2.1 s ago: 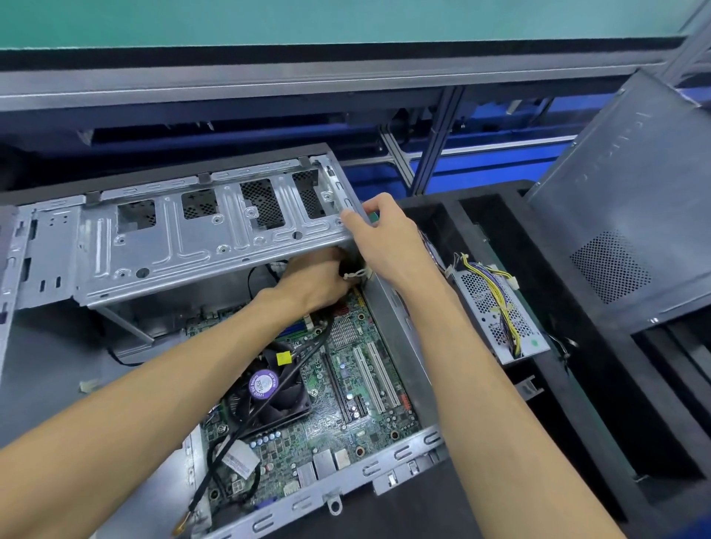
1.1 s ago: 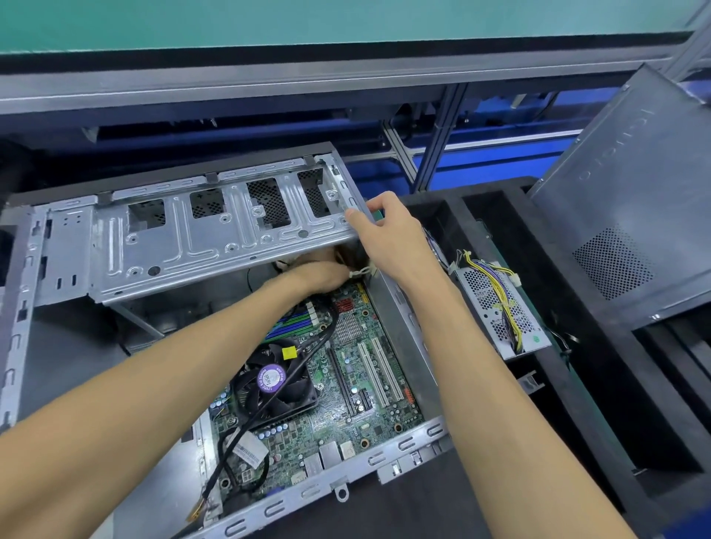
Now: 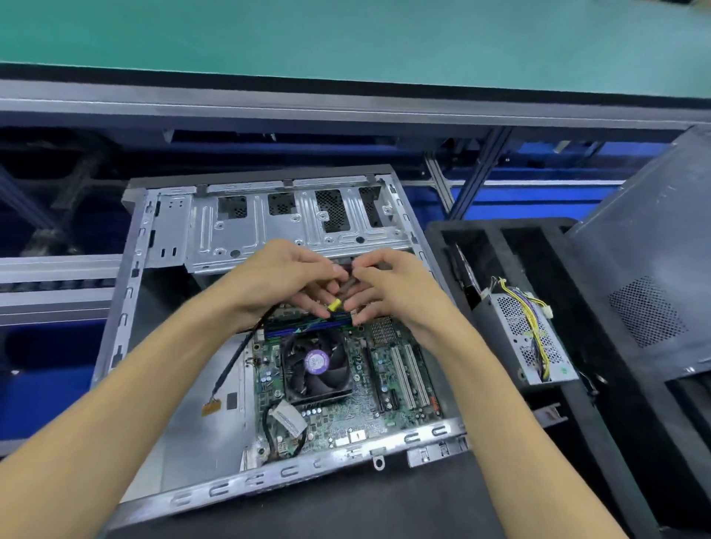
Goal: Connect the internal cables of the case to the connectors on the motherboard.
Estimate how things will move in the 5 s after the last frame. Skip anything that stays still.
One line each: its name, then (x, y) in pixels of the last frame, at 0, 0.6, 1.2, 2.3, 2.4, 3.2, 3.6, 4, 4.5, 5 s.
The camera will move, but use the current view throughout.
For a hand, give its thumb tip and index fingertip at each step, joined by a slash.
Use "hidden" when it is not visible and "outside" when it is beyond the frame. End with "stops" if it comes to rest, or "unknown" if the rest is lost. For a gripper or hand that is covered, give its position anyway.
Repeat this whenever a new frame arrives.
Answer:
black cable with yellow connector: (336, 302) (357, 272) (366, 278) (380, 295) (380, 296) hidden hidden hidden hidden hidden
left hand: (340, 275)/(342, 286) (358, 262)/(368, 269) (369, 273)/(380, 279) (395, 302)/(386, 296) (389, 302)/(378, 297) (406, 291)/(398, 285) (408, 291)/(400, 285) (409, 292)/(398, 285) (407, 289)/(396, 278) (405, 286)/(389, 287)
right hand: (355, 269)/(354, 272) (362, 246)/(364, 253) (364, 243)/(368, 255) (435, 248)/(431, 254) stops

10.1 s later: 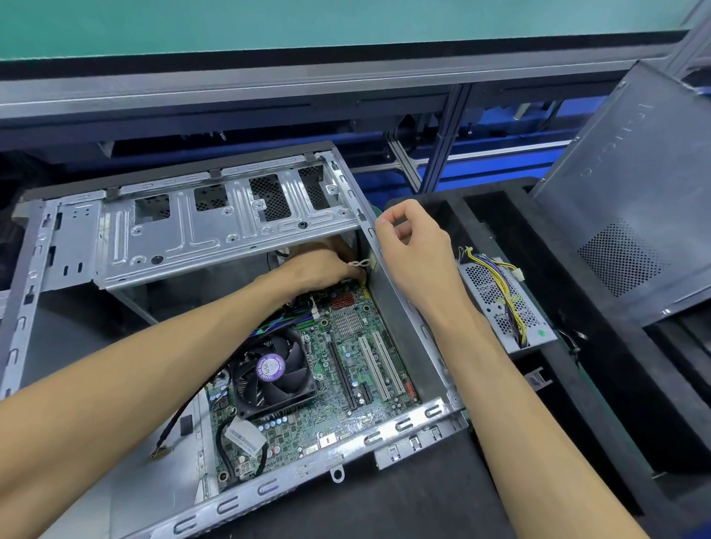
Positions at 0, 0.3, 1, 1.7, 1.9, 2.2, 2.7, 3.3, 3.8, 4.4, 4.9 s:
black cable with orange connector: (184, 407) (184, 407) (184, 407) (204, 377) (204, 363) (214, 257) (214, 234) (166, 256) (222, 225) (359, 271) (384, 316)
left hand: (367, 270)/(344, 279) (367, 274)/(357, 271) (363, 274)/(354, 261) (207, 422)/(199, 398) (207, 372)/(198, 385) (229, 299)/(231, 324) (257, 235)/(271, 236) (263, 260)/(301, 270) (293, 238)/(320, 240) (412, 300)/(408, 296) (415, 366)/(406, 361)
right hand: (384, 219)/(381, 226) (384, 220)/(381, 227) (381, 221)/(378, 227) (337, 201)/(341, 212) (337, 208)/(337, 217) (325, 222)/(321, 237) (249, 279)/(222, 312) (247, 235)/(175, 287) (318, 232)/(325, 274) (415, 281)/(426, 334) (430, 285)/(412, 289)

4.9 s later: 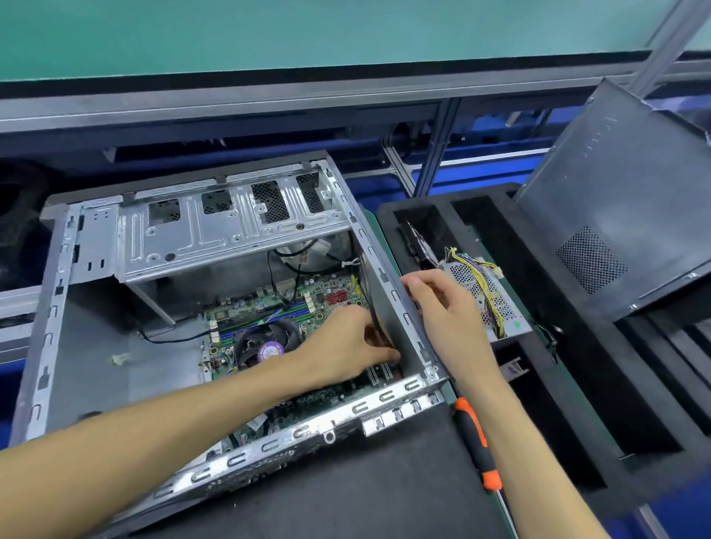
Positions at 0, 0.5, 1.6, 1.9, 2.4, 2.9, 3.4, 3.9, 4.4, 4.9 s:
black cable with orange connector: (371, 306) (380, 305) (388, 306) (387, 304) (387, 304) (387, 304) (378, 304) (386, 303) (377, 305) (383, 304)
left hand: (401, 353)/(393, 349) (403, 369)/(381, 361) (404, 367)/(383, 363) (401, 368)/(383, 363) (399, 367)/(382, 365) (401, 370)/(382, 365) (402, 370)/(389, 363) (397, 368)/(384, 366) (400, 369)/(391, 366) (402, 378)/(379, 366)

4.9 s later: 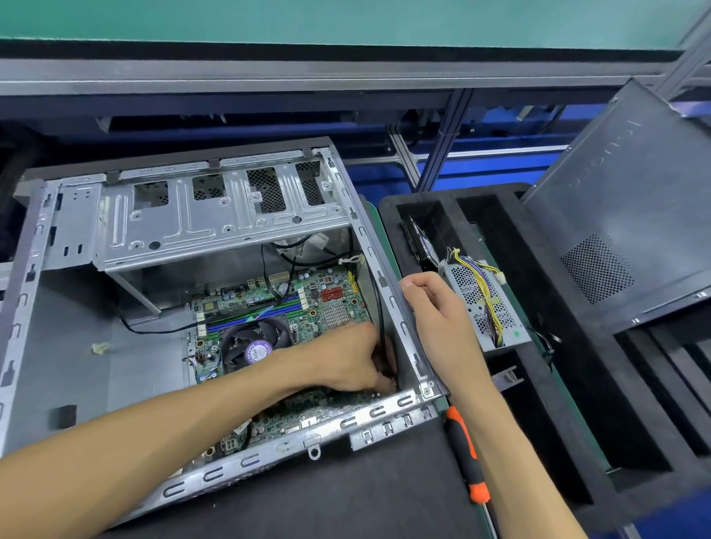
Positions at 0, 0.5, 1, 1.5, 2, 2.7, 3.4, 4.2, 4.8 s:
black cable with orange connector: (380, 309) (379, 311) (380, 311) (235, 274) stops
black cable with green connector: (290, 278) (290, 278) (290, 278) (290, 278) (290, 278) (281, 299) (256, 251) (248, 271) (229, 285)
left hand: (394, 383)/(371, 369) (395, 375)/(366, 366) (380, 373)/(370, 361) (330, 316)/(349, 319) (223, 312)/(255, 280) (265, 295)/(289, 294) (222, 281)/(226, 290) (223, 328)/(205, 325) (211, 378)/(216, 306)
right hand: (405, 282)/(395, 291) (403, 282)/(394, 291) (404, 280)/(394, 289) (401, 255)/(397, 249) (304, 284)/(284, 293) (305, 261)/(305, 272) (296, 274)/(284, 268) (252, 283)/(252, 286) (231, 286)/(231, 287)

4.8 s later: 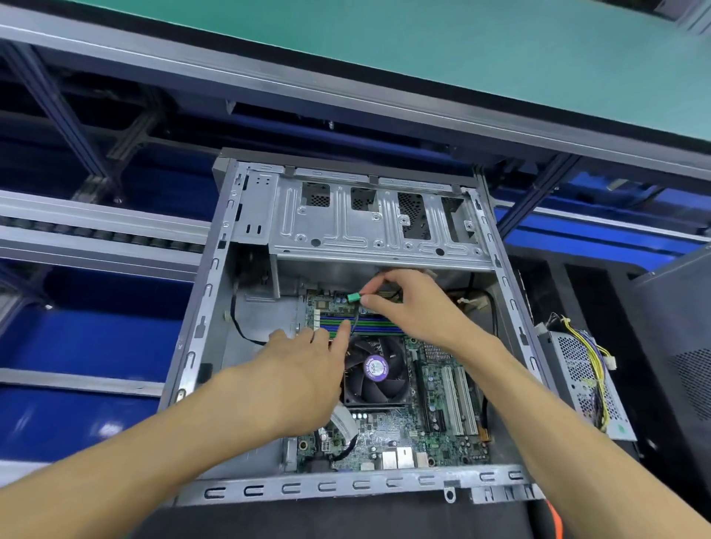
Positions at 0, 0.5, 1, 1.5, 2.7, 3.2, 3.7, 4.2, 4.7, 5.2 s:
black cable with green connector: (360, 296) (325, 289) (323, 291) (324, 287) (323, 287) (323, 289) (320, 292) (325, 287) (339, 295) (364, 289)
thin black wire: (244, 336) (244, 336) (244, 336) (244, 336) (244, 336) (244, 336) (244, 336) (230, 327) (236, 328) (342, 352)
left hand: (330, 380)/(346, 312) (326, 397)/(320, 332) (326, 394)/(320, 341) (326, 391)/(319, 342) (325, 393)/(317, 348) (325, 393)/(318, 347) (326, 392)/(317, 349) (285, 367)/(307, 341) (354, 342)/(335, 343) (353, 329)/(339, 348)
right hand: (362, 297)/(363, 298) (324, 286)/(348, 302) (314, 293)/(324, 290) (313, 292)/(317, 290) (313, 292)/(314, 288) (312, 292)/(312, 290) (311, 296)/(312, 295) (309, 297)/(313, 297) (337, 298)/(332, 286) (404, 355)/(393, 327)

